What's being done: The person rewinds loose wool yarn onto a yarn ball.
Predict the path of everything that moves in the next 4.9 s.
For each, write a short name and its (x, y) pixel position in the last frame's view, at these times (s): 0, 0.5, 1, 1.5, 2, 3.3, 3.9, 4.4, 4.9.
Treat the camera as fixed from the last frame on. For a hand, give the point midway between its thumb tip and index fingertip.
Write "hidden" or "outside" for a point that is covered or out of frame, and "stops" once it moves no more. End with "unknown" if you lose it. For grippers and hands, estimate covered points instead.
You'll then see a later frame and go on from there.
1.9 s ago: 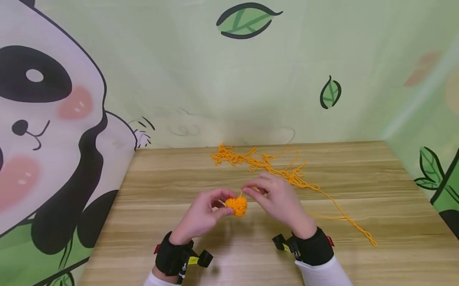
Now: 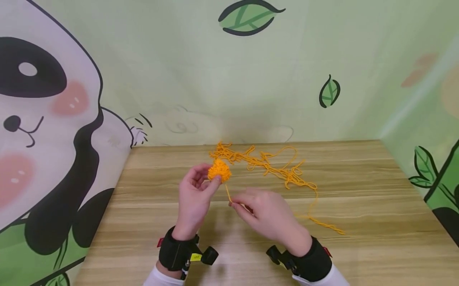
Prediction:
orange yarn ball: (219, 171) (228, 183) (236, 197) (234, 197) (231, 191) (222, 180) (230, 198) (233, 205) (234, 203)
loose orange yarn: (277, 171) (276, 171) (266, 158) (266, 158) (272, 169) (273, 170) (269, 166) stops
left hand: (215, 170) (224, 179) (229, 191) (228, 191) (225, 187) (218, 178) (225, 194) stops
right hand: (228, 199) (235, 191) (238, 177) (234, 179) (236, 187) (234, 207) (235, 184) stops

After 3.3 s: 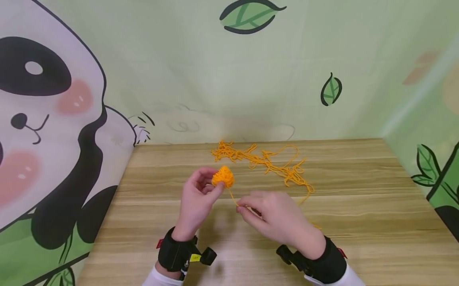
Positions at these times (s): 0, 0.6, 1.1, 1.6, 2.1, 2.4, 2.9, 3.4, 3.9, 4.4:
orange yarn ball: (224, 177) (231, 195) (234, 202) (235, 200) (228, 186) (223, 182) (223, 184) (230, 199) (231, 205) (233, 201)
left hand: (220, 175) (226, 191) (228, 196) (228, 194) (222, 184) (217, 180) (218, 181) (225, 195) stops
right hand: (235, 204) (236, 181) (233, 181) (232, 183) (235, 194) (232, 202) (234, 207) (235, 191) (231, 187) (232, 188)

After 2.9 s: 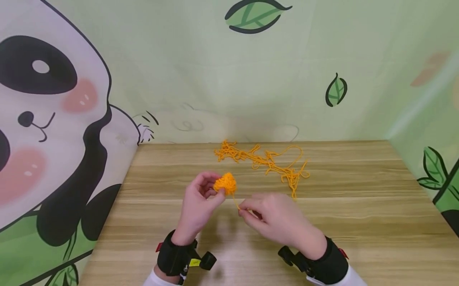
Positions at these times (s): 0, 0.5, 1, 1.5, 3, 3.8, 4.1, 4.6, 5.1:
orange yarn ball: (226, 184) (233, 200) (235, 206) (236, 201) (236, 193) (240, 207) (242, 206) (231, 188) (225, 182)
left hand: (222, 181) (229, 195) (228, 199) (229, 196) (232, 191) (232, 202) (233, 200) (223, 185) (219, 180)
right hand: (237, 207) (239, 192) (235, 187) (235, 188) (237, 197) (236, 188) (238, 187) (236, 201) (236, 209)

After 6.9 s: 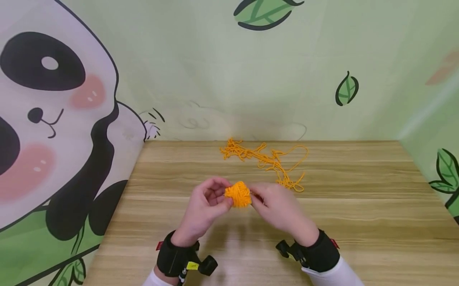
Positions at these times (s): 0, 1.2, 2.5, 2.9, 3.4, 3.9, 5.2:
orange yarn ball: (239, 195) (238, 189) (247, 201) (240, 190) (235, 185) (238, 188) (246, 203)
left hand: (229, 190) (232, 187) (237, 196) (231, 186) (228, 182) (232, 187) (236, 197)
right hand: (241, 191) (241, 196) (246, 188) (241, 202) (241, 209) (242, 202) (244, 188)

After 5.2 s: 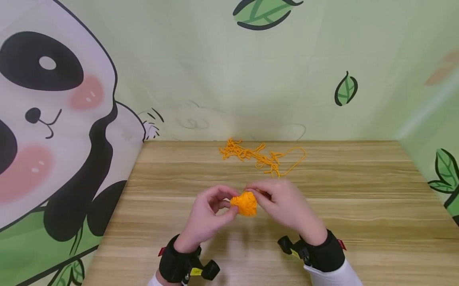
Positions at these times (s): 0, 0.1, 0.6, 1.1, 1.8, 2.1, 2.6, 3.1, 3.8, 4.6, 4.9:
orange yarn ball: (245, 203) (242, 199) (227, 182) (231, 188) (243, 206) (241, 206) (234, 193) (221, 178) (229, 189) (243, 212) (241, 211)
left hand: (235, 198) (232, 194) (220, 180) (225, 185) (234, 199) (232, 199) (226, 188) (214, 177) (224, 185) (235, 204) (233, 203)
right hand: (243, 188) (244, 191) (238, 208) (243, 204) (246, 183) (242, 186) (237, 198) (236, 212) (241, 208) (247, 185) (240, 189)

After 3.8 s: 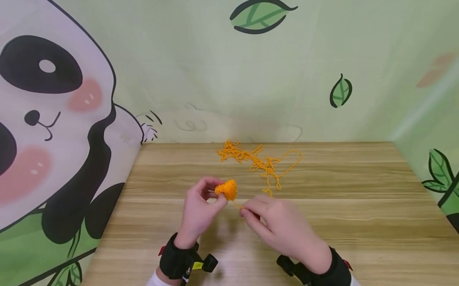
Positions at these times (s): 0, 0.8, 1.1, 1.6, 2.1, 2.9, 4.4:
orange yarn ball: (227, 190) (241, 212) (239, 211) (230, 187) (231, 184) (245, 204) (224, 181)
left hand: (222, 186) (233, 204) (231, 203) (222, 186) (226, 183) (237, 197) (222, 179)
right hand: (239, 208) (244, 185) (238, 189) (230, 203) (233, 211) (239, 184) (236, 198)

